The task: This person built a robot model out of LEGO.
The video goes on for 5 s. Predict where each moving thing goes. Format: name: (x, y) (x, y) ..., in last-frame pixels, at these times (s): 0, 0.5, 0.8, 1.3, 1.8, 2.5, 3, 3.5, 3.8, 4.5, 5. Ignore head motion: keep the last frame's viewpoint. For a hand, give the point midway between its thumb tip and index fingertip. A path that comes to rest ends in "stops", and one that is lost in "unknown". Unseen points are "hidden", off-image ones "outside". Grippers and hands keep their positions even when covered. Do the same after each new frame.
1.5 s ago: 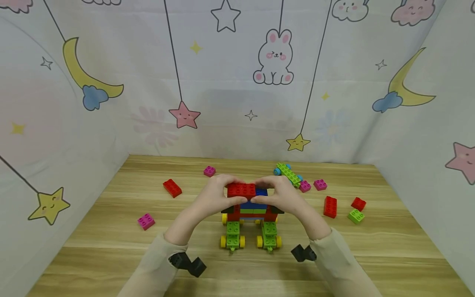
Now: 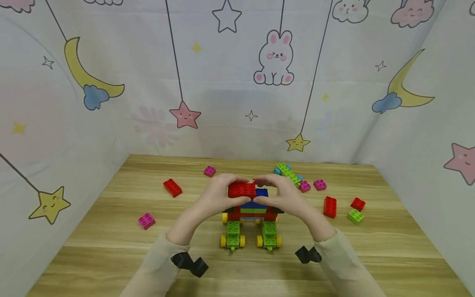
right hand: (250, 188) (281, 181) (300, 182) (320, 191) (323, 200) (321, 203) (319, 201) (318, 200) (316, 204) (314, 206) (311, 206)

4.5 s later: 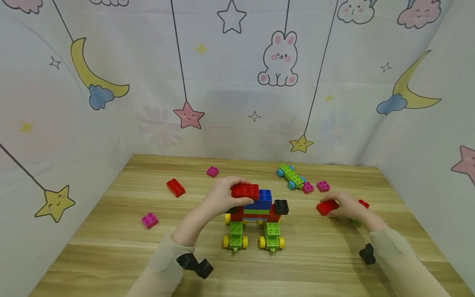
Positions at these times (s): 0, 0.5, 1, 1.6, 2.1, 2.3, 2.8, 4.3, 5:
red 2x4 brick: (327, 207) (325, 208) (323, 195) (304, 176) (283, 181) (278, 185) (273, 189) stops
right hand: (317, 207) (315, 207) (312, 194) (294, 177) (271, 182) (265, 186) (261, 191) stops

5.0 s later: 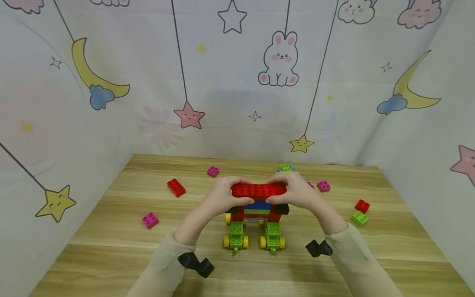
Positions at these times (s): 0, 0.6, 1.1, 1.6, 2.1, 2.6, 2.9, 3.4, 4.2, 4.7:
left hand: (249, 191) (249, 191) (250, 191) (249, 190) (227, 179) (198, 179) (182, 178) (176, 184) stops

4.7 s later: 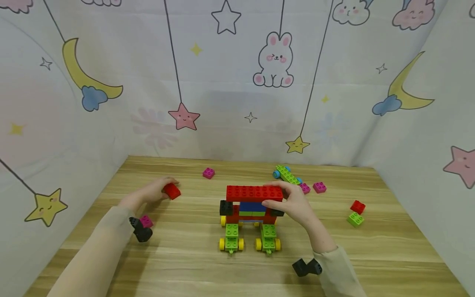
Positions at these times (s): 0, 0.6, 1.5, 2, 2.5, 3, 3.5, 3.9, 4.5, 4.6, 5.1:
red 2x4 brick: (171, 191) (171, 190) (178, 181) (193, 174) (215, 174) (243, 178) (254, 184) (254, 186) stops
left hand: (172, 189) (169, 188) (176, 181) (190, 174) (213, 172) (238, 175) (249, 181) (248, 183) (247, 186) stops
right hand: (259, 192) (258, 192) (258, 192) (258, 192) (262, 188) (261, 182) (258, 181) (257, 183) stops

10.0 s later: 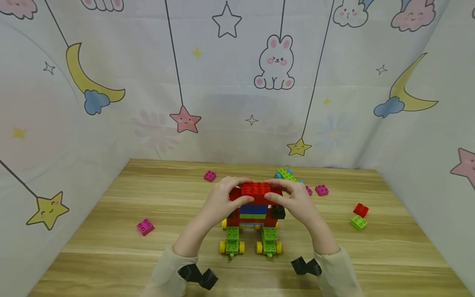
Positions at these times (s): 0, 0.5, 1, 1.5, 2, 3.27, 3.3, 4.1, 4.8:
left hand: (249, 189) (249, 190) (249, 190) (249, 190) (246, 190) (246, 191) (246, 191) (228, 180) (190, 181)
right hand: (261, 187) (260, 188) (260, 188) (260, 188) (255, 188) (255, 189) (255, 189) (249, 189) (249, 189)

